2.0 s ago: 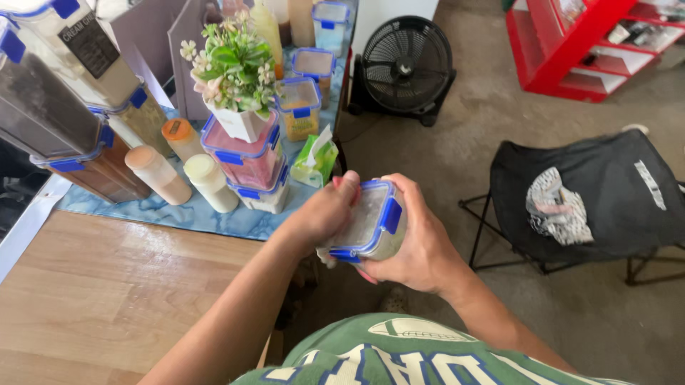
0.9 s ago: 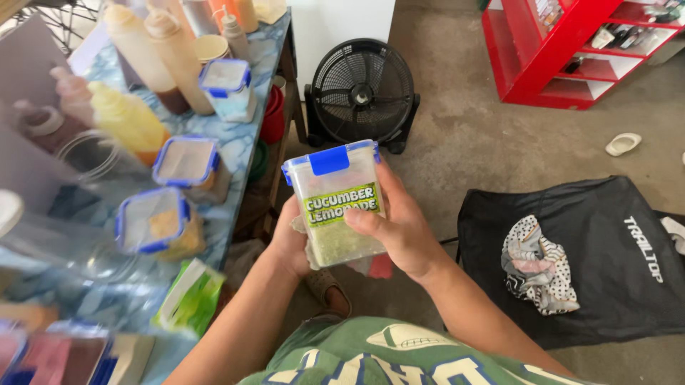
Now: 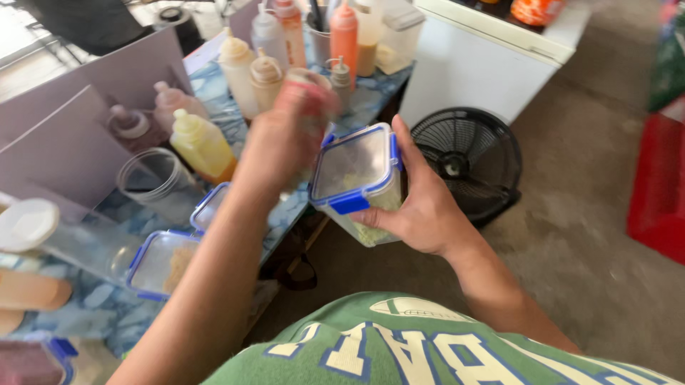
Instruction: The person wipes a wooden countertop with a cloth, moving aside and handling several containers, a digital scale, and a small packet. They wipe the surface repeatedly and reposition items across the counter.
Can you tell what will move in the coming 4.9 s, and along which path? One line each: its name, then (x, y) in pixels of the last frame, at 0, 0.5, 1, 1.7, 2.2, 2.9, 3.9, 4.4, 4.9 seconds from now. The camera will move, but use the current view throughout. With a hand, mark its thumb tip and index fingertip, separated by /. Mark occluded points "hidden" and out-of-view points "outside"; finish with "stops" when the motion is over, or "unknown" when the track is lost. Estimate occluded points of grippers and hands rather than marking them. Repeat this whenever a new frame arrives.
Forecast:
clear cucumber lemonade container with blue clips: (362, 184) (342, 149) (315, 186) (271, 191) stops
pink and white striped cloth: (312, 102) (345, 162) (258, 253) (248, 294) outside outside hidden hidden hidden
left hand: (293, 96)/(325, 120) (346, 143)/(353, 152) (239, 225)/(265, 247) (237, 298)/(248, 292) outside unknown
right hand: (352, 218)/(395, 121) (346, 197)/(338, 121) (305, 195)/(325, 148) (289, 280)/(286, 288) outside outside unknown

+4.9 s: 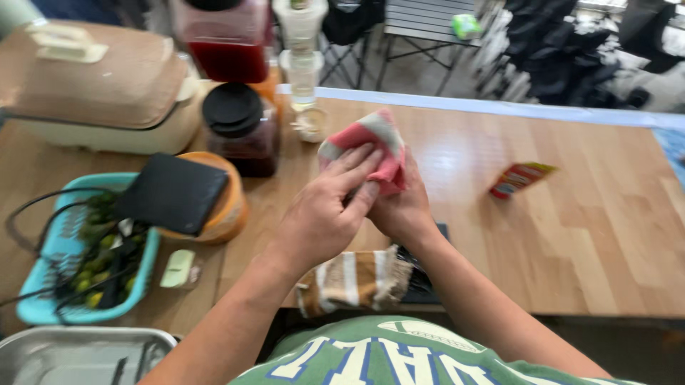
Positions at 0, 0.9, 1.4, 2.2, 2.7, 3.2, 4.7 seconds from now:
pink and white striped cloth: (369, 148) outside outside outside outside outside outside
left hand: (369, 182)/(369, 146) outside outside outside outside outside outside
right hand: (335, 188)/(367, 134) outside outside outside outside outside outside

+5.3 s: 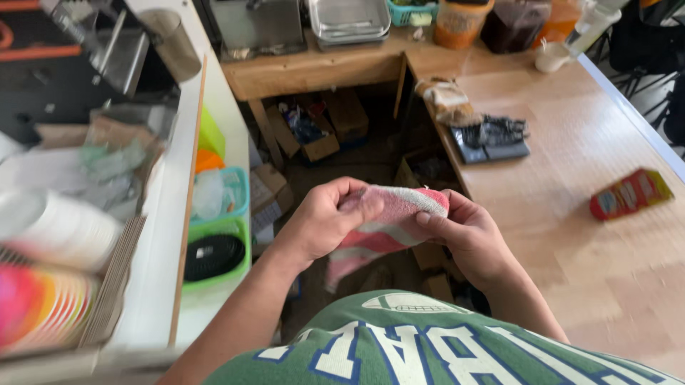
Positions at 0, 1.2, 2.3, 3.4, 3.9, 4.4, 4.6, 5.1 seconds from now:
pink and white striped cloth: (383, 222) outside (368, 88) (325, 17) (310, 27) (343, 60) (341, 73) (338, 74)
black digital scale with blue display: hidden outside (406, 26) outside outside outside (387, 8) (384, 37)
left hand: (375, 199)/(376, 199) outside (400, 56)/(394, 75) outside/(326, 9) (316, 8)/(320, 26) (334, 50)/(342, 53) (331, 64)/(332, 67) (327, 66)/(330, 66)
right hand: (423, 216)/(418, 208) (429, 9)/outside (395, 58)/(432, 23) outside outside (423, 8)/(407, 18) (429, 43)/(416, 51) (412, 63)/(403, 72)

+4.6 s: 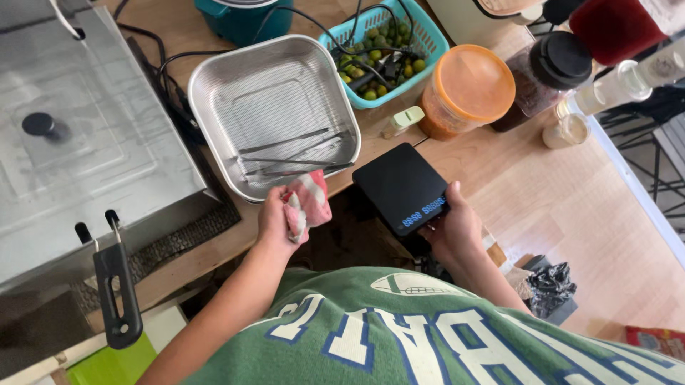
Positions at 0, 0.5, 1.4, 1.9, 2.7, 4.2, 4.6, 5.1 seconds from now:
pink and white striped cloth: (306, 203) (303, 207) (386, 246) (482, 243) (622, 55) outside outside outside
black digital scale with blue display: (402, 188) (384, 182) stops
black-lidded jar of red syrup: (623, 24) (623, 24) (623, 24) (623, 24) (660, 30) outside outside outside
left hand: (284, 184)/(289, 194) (280, 192)/(285, 194) (372, 202)/(376, 207) (468, 192)/(470, 202) (626, 18)/outside outside outside outside
right hand: (455, 184)/(431, 190) (414, 174)/(399, 180) (421, 207)/(409, 205) (579, 165)/(578, 158) outside outside outside outside

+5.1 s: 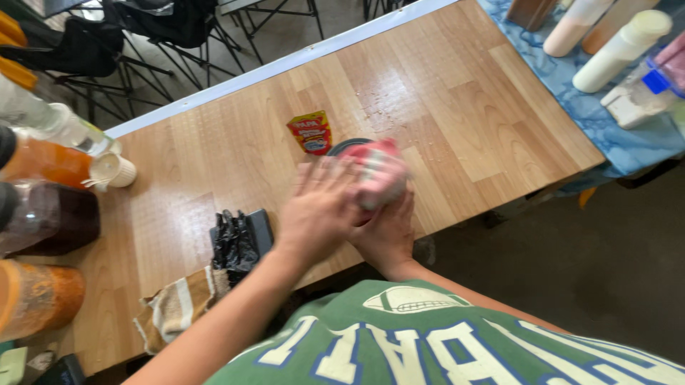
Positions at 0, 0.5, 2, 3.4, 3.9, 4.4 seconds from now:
pink and white striped cloth: (377, 173) (320, 161) (234, 204) stops
brown and white striped cloth: (180, 308) (180, 308) (165, 195) (313, 165) (291, 141) (321, 163)
left hand: (362, 186)/(360, 150) (300, 168)/(308, 165) (185, 191)/(188, 185) (294, 164)/(301, 171) (315, 166)/(306, 146) (345, 205)/(335, 191)
right hand: (343, 216)/(398, 169) (326, 219)/(396, 167) (328, 188)/(414, 156) (356, 194)/(378, 154) (346, 135)/(338, 128) (361, 128)/(349, 124)

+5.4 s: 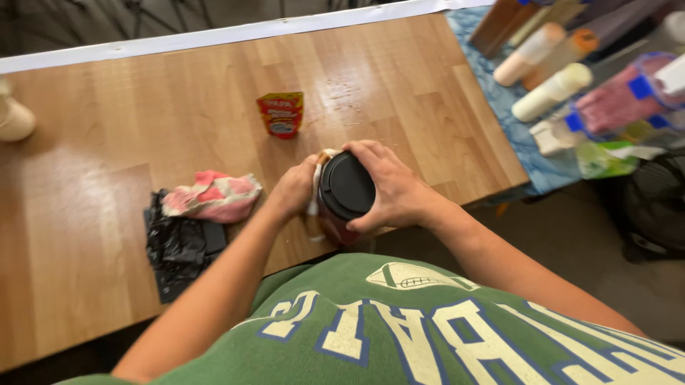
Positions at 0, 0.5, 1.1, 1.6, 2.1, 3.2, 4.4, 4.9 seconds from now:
black-lidded jar of red syrup: (347, 198) (349, 208) (379, 178) (411, 159) (493, 99) (368, 189) hidden hidden
brown and white striped cloth: (319, 187) (327, 183) (344, 163) (374, 125) (420, 179) (144, 302) outside outside
left hand: (316, 156)/(329, 162) (352, 149)/(362, 166) (368, 205)/(346, 162) (387, 158)/(388, 140) (410, 194)/(401, 204) (81, 348)/(69, 334) outside outside
right hand: (352, 229)/(344, 147) (355, 234)/(368, 154) (356, 188)/(386, 121) (399, 152)/(433, 114) (478, 97)/(508, 51) (189, 256)/(197, 249) outside outside

